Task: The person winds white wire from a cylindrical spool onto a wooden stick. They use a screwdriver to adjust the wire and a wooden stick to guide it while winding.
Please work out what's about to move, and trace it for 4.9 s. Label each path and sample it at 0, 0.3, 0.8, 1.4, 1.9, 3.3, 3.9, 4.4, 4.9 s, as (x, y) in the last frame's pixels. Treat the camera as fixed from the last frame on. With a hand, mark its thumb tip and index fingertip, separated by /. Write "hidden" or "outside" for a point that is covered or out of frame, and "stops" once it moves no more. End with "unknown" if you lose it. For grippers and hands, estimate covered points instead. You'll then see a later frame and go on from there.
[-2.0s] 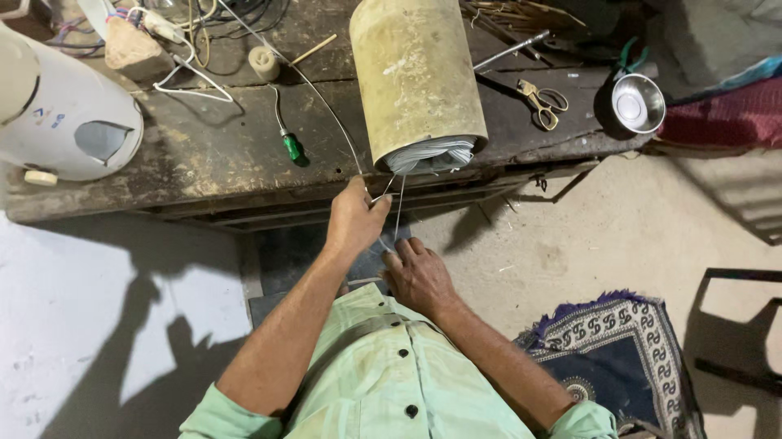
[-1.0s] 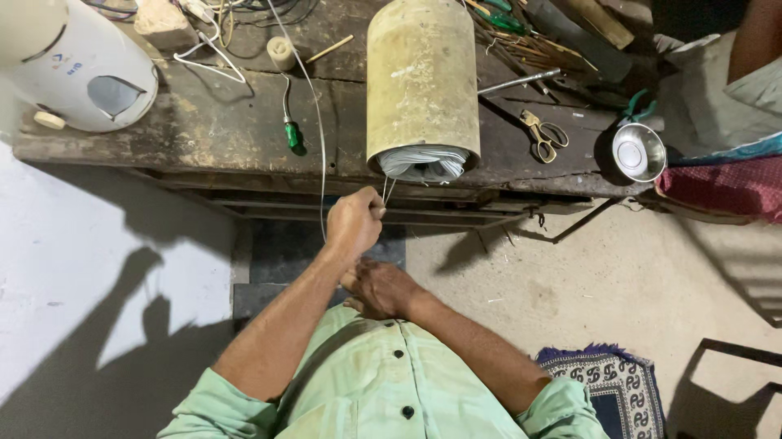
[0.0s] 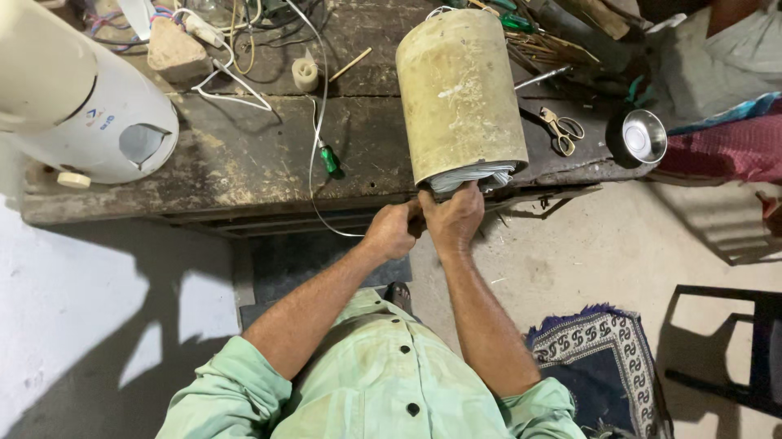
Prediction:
thin white binding strip: (328, 224) (325, 222) (322, 218) (330, 224) (346, 218) (337, 212) (282, 195) (358, 184) (360, 176)
left hand: (414, 231)/(425, 215) (409, 232)/(423, 213) (416, 222)/(418, 221) (415, 228)/(414, 228) (412, 230)/(411, 231) (414, 235)/(418, 234) (356, 202)/(364, 198) (412, 241)/(421, 236) (427, 234)/(432, 230)
right hand: (420, 189)/(458, 174) (415, 180)/(457, 180) (443, 193)/(454, 188) (416, 240)/(415, 235) (422, 217)/(424, 207) (467, 234)/(454, 257) (463, 222)/(474, 232) (470, 226)/(472, 205) (473, 216)/(462, 226)

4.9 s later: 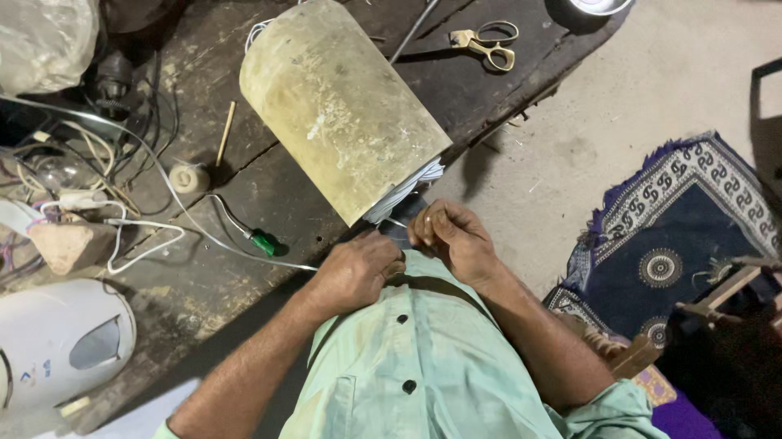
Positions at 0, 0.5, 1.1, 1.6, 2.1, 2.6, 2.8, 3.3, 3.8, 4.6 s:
thin white binding strip: (287, 265) (271, 258) (306, 281) (296, 234) (288, 218) (314, 212) (314, 219) (372, 258) (302, 201) (332, 219)
left hand: (391, 269)/(395, 261) (380, 270)/(372, 265) (407, 250)/(406, 231) (400, 253)/(401, 242) (386, 280)/(393, 263) (386, 251)/(390, 239) (350, 253)/(351, 247) (359, 298)/(364, 290) (387, 261)/(379, 258) (378, 268)/(372, 265)
right hand: (421, 234)/(420, 244) (422, 239)/(421, 231) (438, 251)/(442, 253) (437, 233)/(420, 208) (407, 247)/(404, 234) (412, 252)/(415, 243) (436, 234)/(444, 233) (474, 228)/(469, 235) (457, 174)/(450, 197) (448, 254)/(447, 257)

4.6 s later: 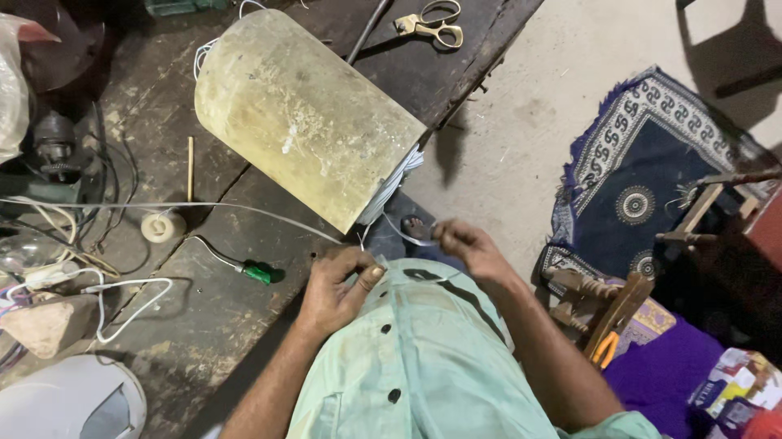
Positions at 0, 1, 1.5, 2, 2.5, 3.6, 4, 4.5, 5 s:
yellowish cylinder with white wire windings: (309, 122) (309, 122) (309, 122) (309, 122) (309, 122) (309, 122) (309, 122) (324, 115) (317, 112)
thin white binding strip: (320, 233) (347, 277) (377, 281) (372, 304) (375, 300) (375, 264) (371, 275) (364, 274) (350, 272)
brass-handled scissors: (413, 26) (428, 47) (490, 71) (493, 163) (444, 173) (417, 19) stops
left hand: (380, 270)/(373, 269) (397, 218)/(367, 218) (386, 202)/(392, 205) (383, 238)/(398, 235) (387, 239)/(399, 237) (421, 168)/(400, 192) (410, 189)/(398, 196) (413, 180)/(403, 192) (417, 178)/(403, 177)
right hand: (442, 240)/(441, 244) (469, 67)/(450, 41) (503, 80)/(508, 65) (527, 167)/(509, 155) (473, 185)/(464, 170) (456, 75)/(446, 62) (436, 169)/(428, 133) (436, 175)/(429, 145) (439, 145)/(443, 143)

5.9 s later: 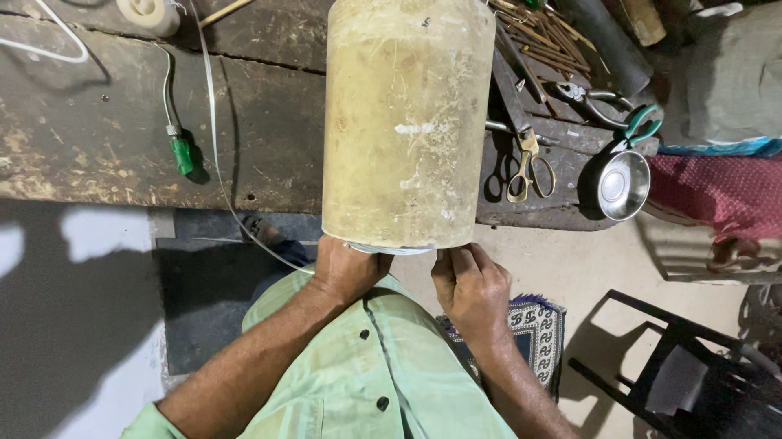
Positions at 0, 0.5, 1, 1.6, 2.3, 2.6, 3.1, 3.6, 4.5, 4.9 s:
yellowish cylinder with white wire windings: (407, 124) (406, 124) (403, 125) (408, 132) (408, 132) (408, 132) (408, 132) (408, 132) (306, 114) (292, 120)
thin white binding strip: (257, 240) (253, 237) (260, 240) (266, 287) (360, 263) (388, 255) (293, 273) (332, 183) (300, 266) (291, 257)
left hand: (388, 246)/(390, 230) (386, 246)/(387, 229) (391, 228)/(377, 224) (319, 267)/(348, 274) (186, 242)/(218, 244) (222, 245)/(163, 219) (246, 158)/(269, 112) (240, 162)/(239, 127) (226, 180)/(208, 109) (215, 171)/(226, 141)
right hand: (442, 255)/(449, 252) (438, 248)/(446, 246) (443, 230)/(431, 246) (422, 262)/(422, 266) (380, 320)/(380, 317) (383, 319)/(388, 319) (384, 350)/(375, 352) (422, 258)/(427, 260) (339, 315)/(342, 307) (301, 311)/(306, 302)

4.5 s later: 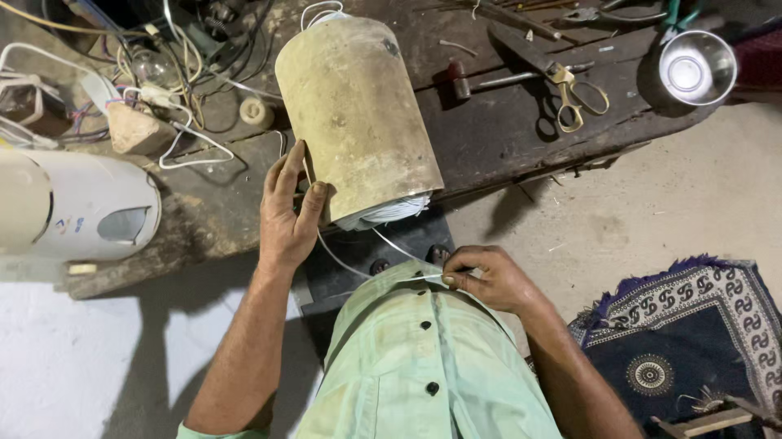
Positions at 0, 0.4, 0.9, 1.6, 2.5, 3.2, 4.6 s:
yellowish cylinder with white wire windings: (358, 122) (350, 130) (377, 128) (415, 129) (384, 136) (443, 110) (423, 100)
thin white binding strip: (397, 249) (389, 247) (372, 251) (394, 259) (339, 255) (393, 223) (366, 187)
left hand: (323, 186)/(301, 149) (315, 184)/(315, 160) (356, 173)/(367, 153) (390, 158)/(407, 135) (354, 179)/(367, 153) (450, 149)/(453, 122) (366, 12)/(359, 42)
right hand: (442, 281)/(442, 274) (411, 288)/(413, 281) (418, 292)/(419, 293) (445, 306)/(446, 303) (386, 290)/(389, 289) (421, 255)/(424, 249) (408, 199)/(418, 193)

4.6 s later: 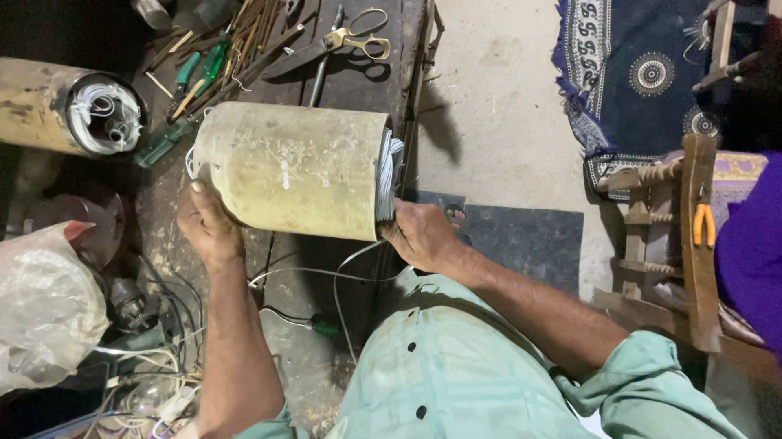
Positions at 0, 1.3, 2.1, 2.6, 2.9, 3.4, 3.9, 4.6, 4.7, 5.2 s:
yellowish cylinder with white wire windings: (296, 171) (302, 150) (302, 150) (302, 150) (302, 150) (302, 150) (290, 127) (300, 126) (306, 130) (323, 144)
thin white binding strip: (348, 259) (365, 249) (368, 235) (358, 280) (351, 318) (355, 230) (252, 194) (348, 131) (345, 139) (330, 142)
brass-handled scissors: (335, 40) (335, 40) (335, 40) (333, 36) (317, 58) (338, 37) stops
long flat wooden stick: hidden hidden hidden outside outside outside outside (460, 79) (481, 145) (466, 242)
left hand: (194, 184)/(218, 200) (144, 97)/(143, 113) (456, 220)/(421, 194) (351, 310)/(357, 300) (357, 334)/(366, 326) (333, 219)/(331, 217) (291, 94)/(282, 97) (296, 104)/(303, 109) (302, 98)/(304, 107) (297, 86)/(298, 97)
right hand: (378, 226)/(377, 214) (452, 208)/(442, 200) (453, 200)/(437, 204) (345, 51)/(337, 43) (308, 63)/(306, 56) outside outside (456, 71)/(453, 65) (476, 139)/(474, 136) (430, 209)/(418, 209)

